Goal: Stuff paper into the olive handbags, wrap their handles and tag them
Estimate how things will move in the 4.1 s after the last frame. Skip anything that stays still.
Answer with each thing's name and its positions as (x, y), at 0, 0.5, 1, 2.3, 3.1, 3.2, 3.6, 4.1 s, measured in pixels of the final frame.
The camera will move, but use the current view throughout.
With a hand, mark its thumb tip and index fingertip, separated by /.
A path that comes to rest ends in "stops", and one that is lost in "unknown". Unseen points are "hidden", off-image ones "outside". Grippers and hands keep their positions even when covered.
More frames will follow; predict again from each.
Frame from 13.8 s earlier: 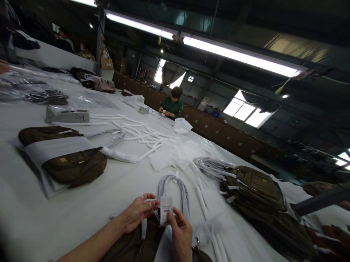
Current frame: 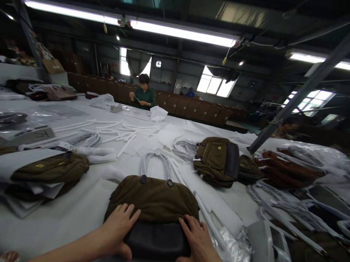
olive handbag with wrapped handles: (152, 215) (152, 213) (154, 202) (153, 206) (154, 199) stops
left hand: (128, 261)/(142, 211) (136, 230)/(144, 206) (137, 198)/(138, 201) (139, 219)/(144, 200) (146, 239)/(157, 213) (148, 241)/(158, 213) (150, 242)/(160, 217) (149, 239)/(154, 221)
right hand: outside/(179, 219) (182, 247)/(182, 205) (188, 216)/(183, 218) (173, 211)/(171, 203) (173, 202)/(172, 199) (172, 201)/(170, 195) (168, 200)/(170, 197) (172, 222)/(168, 218)

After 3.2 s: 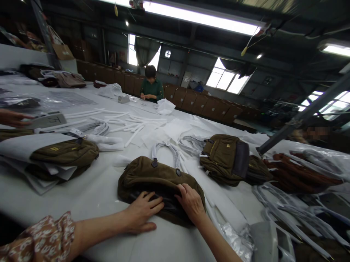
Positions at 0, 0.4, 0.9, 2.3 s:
left hand: (155, 228)/(165, 204) (156, 230)/(166, 208) (155, 227)/(160, 211) (125, 197)/(129, 190)
right hand: (178, 194)/(177, 188) (175, 193)/(177, 190) (178, 214)/(174, 210) (176, 213)/(174, 207)

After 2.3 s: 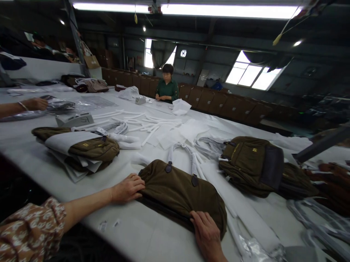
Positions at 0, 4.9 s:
right hand: (193, 219)/(191, 212) (211, 247)/(200, 233)

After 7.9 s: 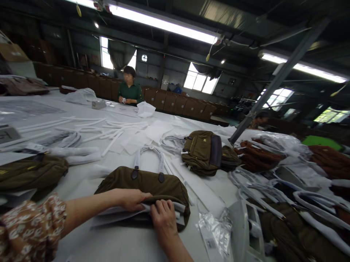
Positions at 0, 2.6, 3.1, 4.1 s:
olive handbag with wrapped handles: (145, 194) (135, 187) (141, 194) (143, 196)
white wrapping paper strip: hidden (157, 153) (148, 186) (152, 197)
left hand: (145, 212)/(153, 203) (135, 208)/(152, 196) (137, 222)/(150, 207) (143, 222)/(155, 199)
right hand: (151, 207)/(152, 208) (155, 155)/(154, 156) (158, 196)/(149, 188) (145, 181)/(147, 171)

